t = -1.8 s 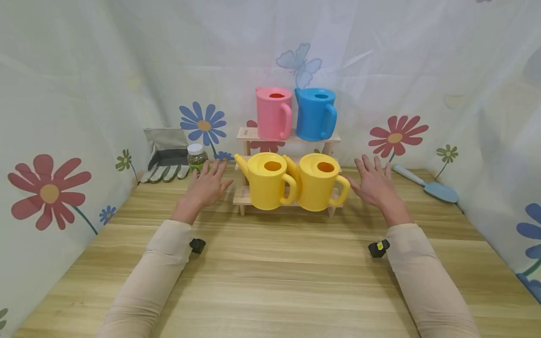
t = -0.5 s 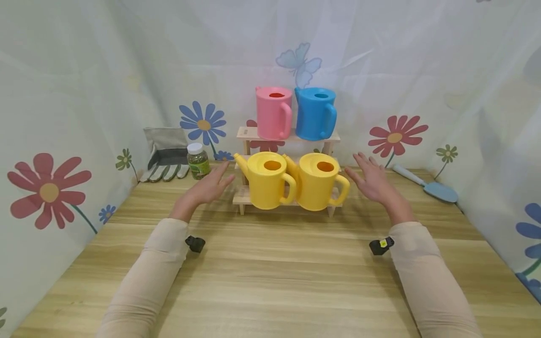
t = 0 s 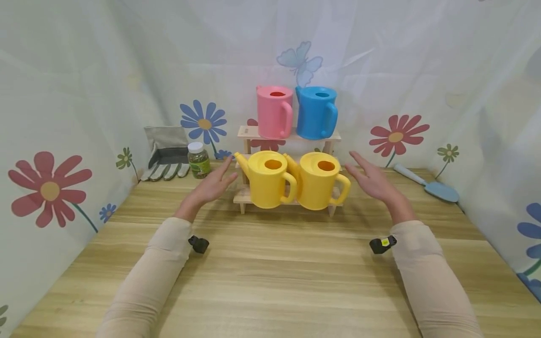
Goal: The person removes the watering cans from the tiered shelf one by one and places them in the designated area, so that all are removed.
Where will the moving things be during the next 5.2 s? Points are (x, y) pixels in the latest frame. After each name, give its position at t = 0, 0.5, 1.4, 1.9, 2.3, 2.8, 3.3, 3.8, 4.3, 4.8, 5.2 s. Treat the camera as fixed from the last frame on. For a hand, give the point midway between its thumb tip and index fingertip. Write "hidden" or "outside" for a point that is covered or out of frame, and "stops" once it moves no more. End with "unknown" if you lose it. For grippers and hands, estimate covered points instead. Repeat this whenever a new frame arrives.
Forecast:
yellow watering can: (318, 181) (318, 181) (318, 181) (317, 181) (318, 180) (333, 168) (347, 154) (387, 144) (375, 155) (364, 163) (354, 169)
right hand: (341, 158) (337, 161) (330, 185) (328, 185) (329, 179) (347, 159) (365, 147) (404, 140) (384, 149) (369, 159) (356, 167)

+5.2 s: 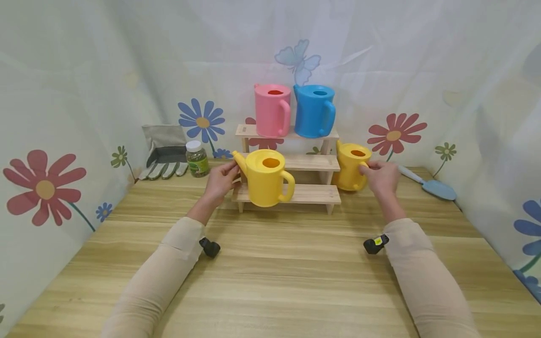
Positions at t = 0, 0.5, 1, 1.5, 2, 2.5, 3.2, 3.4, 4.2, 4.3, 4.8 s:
yellow watering can: (265, 178) (265, 178) (265, 178) (265, 178) (265, 178) (265, 178) (264, 179) (264, 178) (263, 178) (263, 178) (285, 163)
right hand: (355, 165) (350, 167) (348, 166) (352, 153) (310, 157) (286, 174) (276, 172) (274, 171) (275, 172) (275, 172) (300, 154)

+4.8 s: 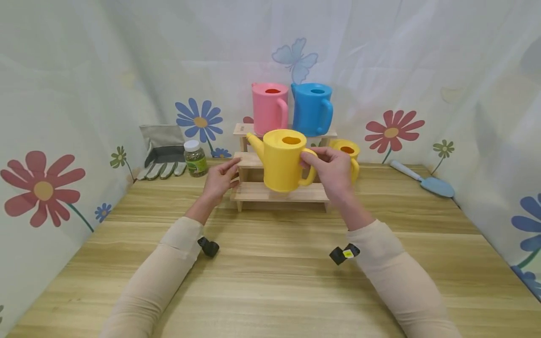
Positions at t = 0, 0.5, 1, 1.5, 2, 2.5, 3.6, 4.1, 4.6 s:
yellow watering can: (283, 161) (320, 141) (367, 124) (387, 124) (392, 136) (395, 148) (373, 166) stops
right hand: (297, 152) (335, 133) (380, 121) (398, 122) (396, 135) (391, 146) (374, 164) (374, 169) (379, 163)

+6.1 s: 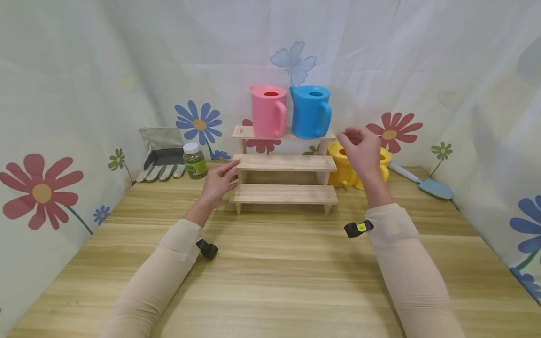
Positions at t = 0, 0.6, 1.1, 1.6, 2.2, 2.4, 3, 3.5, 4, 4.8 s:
blue watering can: (310, 113) (310, 113) (310, 113) (315, 112) (335, 123) (340, 130) (357, 145) (359, 159) (363, 176) (361, 190)
right hand: (334, 132) (318, 107) (316, 106) (321, 108) (346, 119) (350, 129) (364, 150) (373, 165) (377, 179) (373, 189)

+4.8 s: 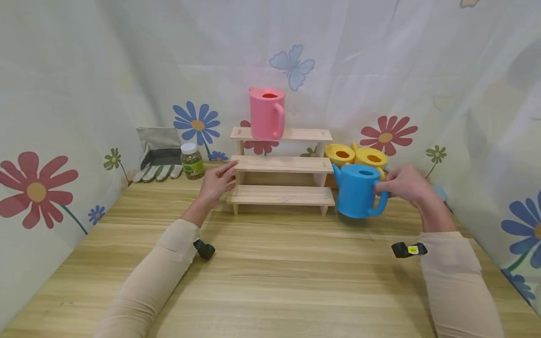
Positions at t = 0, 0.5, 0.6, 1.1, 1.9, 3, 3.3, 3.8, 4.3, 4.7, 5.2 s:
right hand: (370, 191) (366, 199) (365, 203) (363, 203) (361, 201) (345, 171) (339, 163) (308, 140) (284, 120) (274, 111) (272, 106)

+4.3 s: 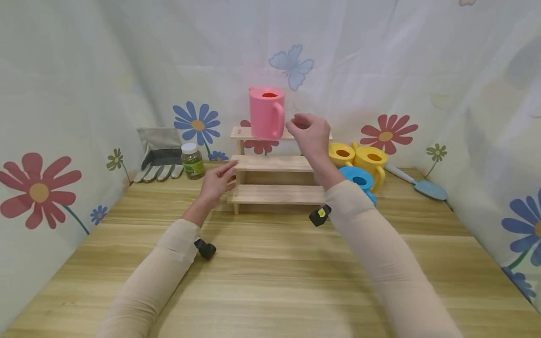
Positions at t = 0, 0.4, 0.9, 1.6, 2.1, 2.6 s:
right hand: (284, 120) (274, 110) (272, 106) (274, 106) (274, 108) (278, 108)

